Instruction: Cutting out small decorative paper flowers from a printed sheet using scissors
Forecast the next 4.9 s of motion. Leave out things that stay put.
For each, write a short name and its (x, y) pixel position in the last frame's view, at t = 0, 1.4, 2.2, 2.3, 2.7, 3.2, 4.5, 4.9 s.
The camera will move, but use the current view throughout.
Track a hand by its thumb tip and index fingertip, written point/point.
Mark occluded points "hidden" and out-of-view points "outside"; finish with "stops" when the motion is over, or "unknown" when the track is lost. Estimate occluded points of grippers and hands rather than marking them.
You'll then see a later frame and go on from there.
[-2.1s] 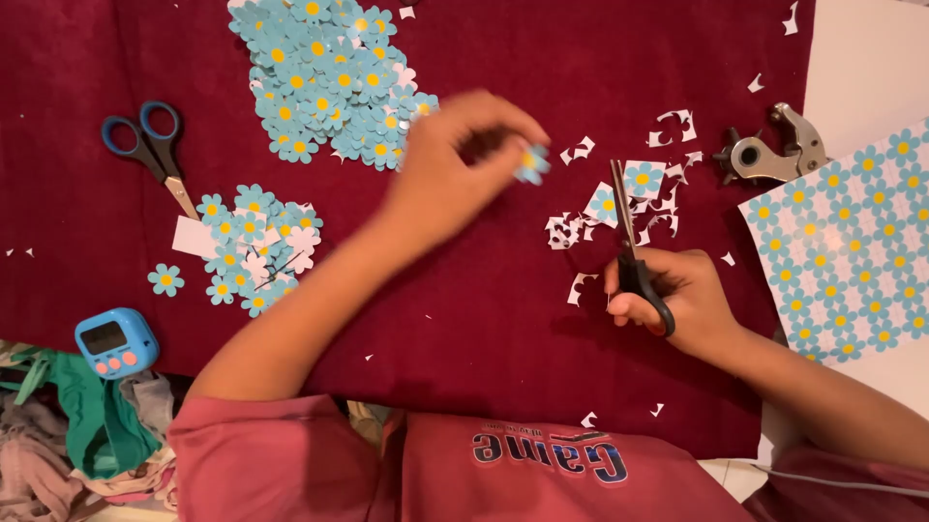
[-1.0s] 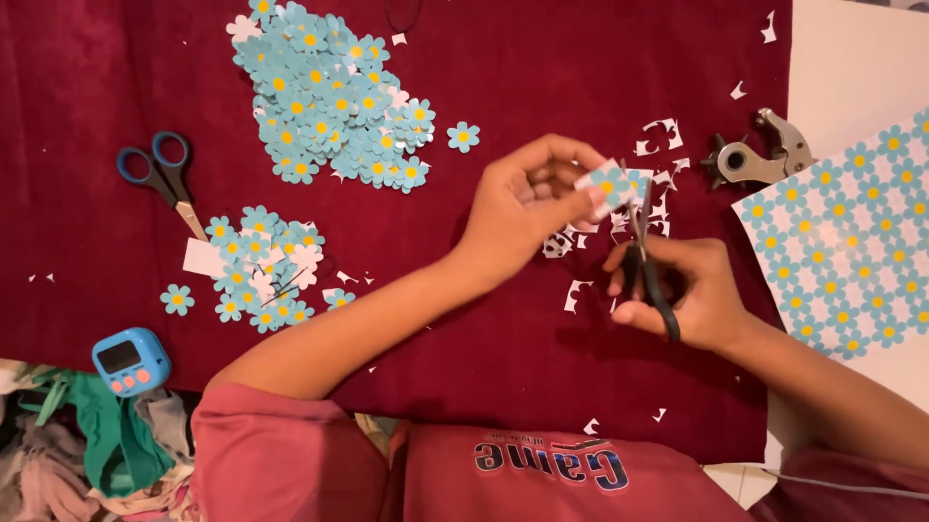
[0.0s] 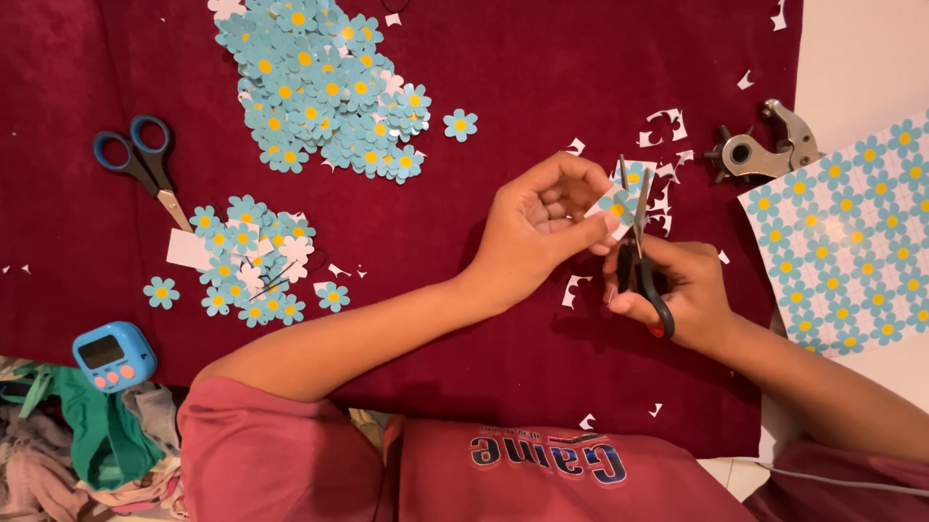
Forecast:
black-handled scissors: (636, 246) (634, 253) (632, 269) (632, 268) (633, 266) (636, 253) (635, 250) (638, 246)
paper piece with blue flower print: (617, 210) (619, 221) (633, 237) (633, 237) (633, 238) (624, 226) (605, 205) (611, 208)
left hand: (614, 219)/(612, 183) (615, 225)/(609, 198) (625, 237)/(616, 233) (624, 238)/(616, 235) (622, 239)/(616, 233) (613, 222)/(609, 206) (602, 199)/(604, 178) (603, 207)/(607, 183)
right hand: (599, 303)/(607, 276) (608, 311)/(606, 287) (594, 315)/(610, 305) (596, 314)/(607, 300) (598, 311)/(612, 293) (605, 300)/(612, 280) stops

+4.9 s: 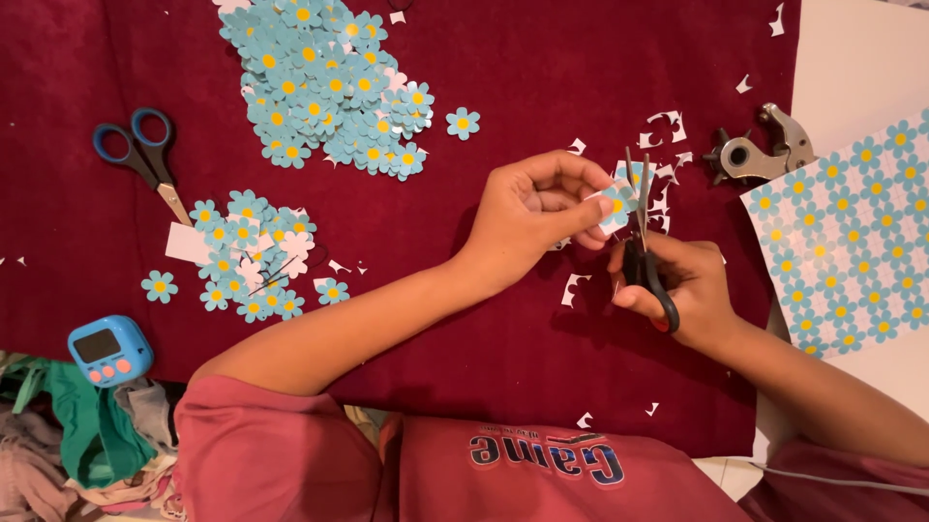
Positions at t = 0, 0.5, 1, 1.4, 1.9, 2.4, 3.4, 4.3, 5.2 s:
paper piece with blue flower print: (615, 206) (610, 196) (600, 197) (610, 190) (599, 165) (606, 198) (611, 201) (621, 208) (608, 194)
left hand: (607, 206)/(610, 181) (598, 184)/(591, 158) (595, 170)/(562, 162) (603, 189)/(582, 168) (588, 159)/(585, 141) (605, 189)/(577, 175) (603, 189)/(569, 181) (613, 217)/(612, 184) (597, 185)/(591, 161)
right hand: (604, 295)/(610, 274) (611, 292)/(617, 279) (605, 303)/(614, 290) (602, 297)/(611, 285) (607, 309)/(609, 283) (605, 309)/(612, 286) (612, 314)/(610, 284) (616, 296)/(616, 272) (615, 294)/(620, 281)

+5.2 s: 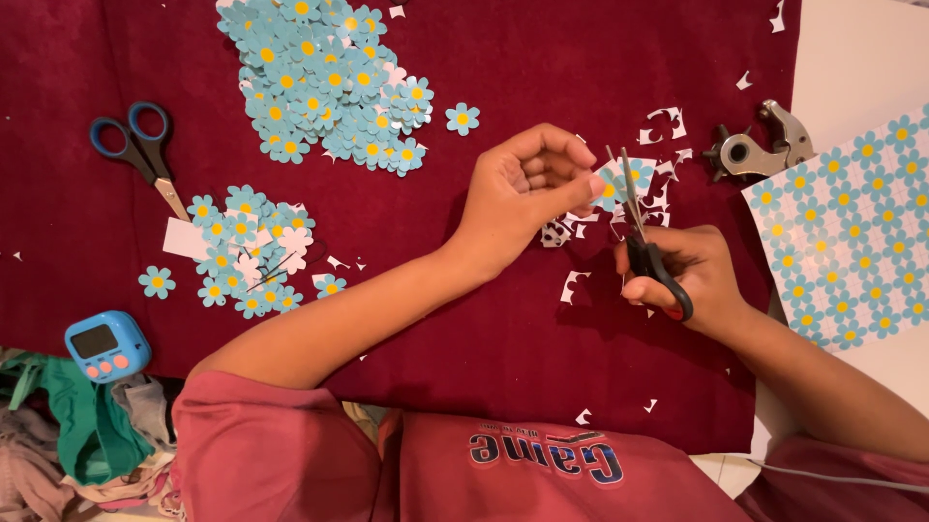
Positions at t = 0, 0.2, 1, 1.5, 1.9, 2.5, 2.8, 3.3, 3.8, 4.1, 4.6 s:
paper piece with blue flower print: (608, 190) (606, 189) (611, 195) (621, 209) (622, 214) (614, 202) (609, 205) (608, 204) (607, 196) (605, 195) (598, 189)
left hand: (598, 181)/(591, 156) (599, 175)/(590, 156) (607, 186)/(591, 163) (610, 212)/(600, 186) (612, 218)/(602, 194) (606, 199)/(602, 172) (609, 200)/(612, 174) (606, 201)/(611, 175) (596, 191)/(591, 166) (596, 191)/(581, 166) (594, 176)/(565, 155)

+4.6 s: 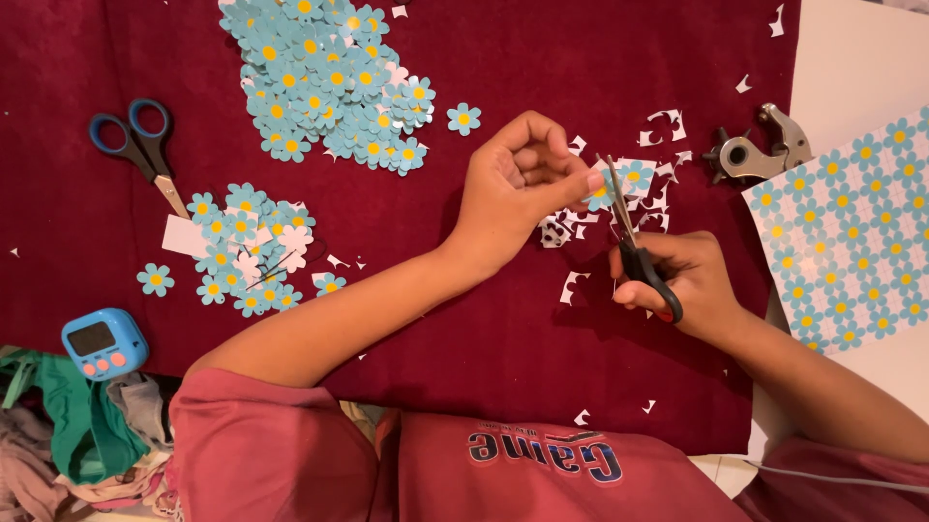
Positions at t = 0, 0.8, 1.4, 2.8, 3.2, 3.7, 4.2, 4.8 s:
paper piece with blue flower print: (599, 190) (609, 207) (625, 214) (614, 204) (601, 197) (606, 183) (611, 197) (604, 196)
left hand: (596, 176)/(567, 155) (608, 193)/(570, 169) (613, 213)/(607, 189) (600, 200)/(600, 174) (593, 177)/(588, 156) (604, 180)/(598, 159) (610, 197)/(609, 173) (603, 191)/(591, 163)
right hand: (607, 294)/(614, 281) (611, 313)/(610, 286) (612, 306)/(606, 277) (608, 284)/(612, 276) (603, 289)/(610, 279) (603, 293)/(611, 280) (610, 304)/(615, 283) (608, 304)/(618, 286)

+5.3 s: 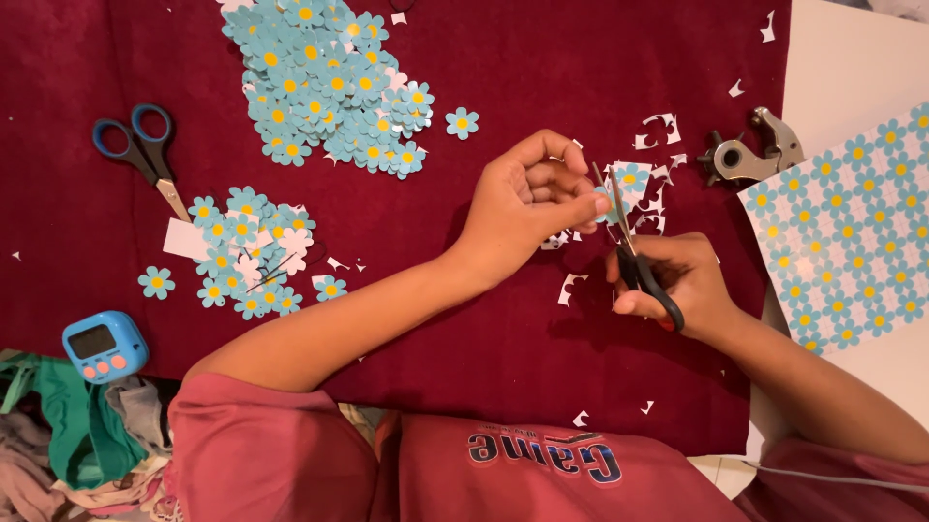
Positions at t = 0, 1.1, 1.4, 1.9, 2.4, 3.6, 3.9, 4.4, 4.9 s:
paper piece with blue flower print: (607, 206) (621, 229) (620, 225) (609, 214) (608, 209) (600, 201) (598, 200) (607, 207) (621, 221)
left hand: (600, 203)/(586, 171) (612, 224)/(608, 219) (613, 221)/(608, 209) (611, 202)/(608, 184) (609, 209)/(608, 188) (593, 193)/(577, 158) (598, 187)/(568, 153) (604, 198)/(576, 160) (616, 226)/(614, 205)

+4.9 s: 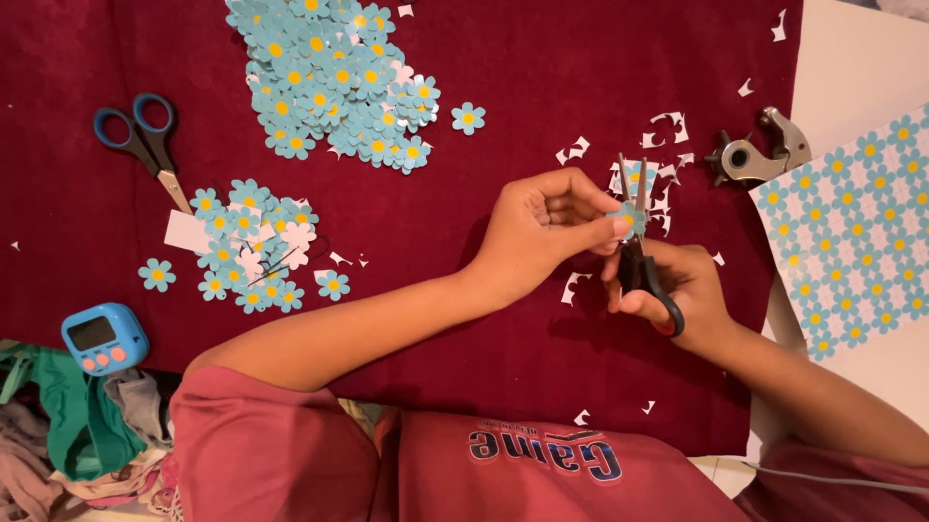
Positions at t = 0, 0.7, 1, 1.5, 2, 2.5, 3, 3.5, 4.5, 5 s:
black-handled scissors: (636, 248) (640, 247) (641, 247) (646, 230) (653, 236) (655, 240) (687, 220) (705, 215) (669, 242) (672, 242)
paper piece with blue flower print: (629, 220) (624, 219) (620, 215) (593, 166) (552, 121) hidden hidden hidden hidden hidden
paper piece with blue flower print: (636, 177) (636, 177) (636, 177) (636, 177) (636, 177) (636, 177) (636, 177) (645, 183) (658, 195) (661, 200)
left hand: (623, 225)/(621, 205) (617, 223)/(621, 198) (613, 217)/(621, 191) (588, 167)/(602, 141) (554, 125)/(574, 96) (486, 114)/(490, 81) (508, 120)/(522, 97) (636, 175)/(632, 175) (657, 200)/(649, 178) (662, 210)/(653, 187)
right hand: (615, 308)/(606, 283) (614, 299)/(619, 280) (609, 293)/(616, 282) (607, 275)/(616, 261) (608, 261)/(616, 247) (607, 265)/(620, 248) (623, 250)/(638, 232) (650, 252)/(668, 232) (631, 307)/(631, 253) (632, 305)/(647, 279)

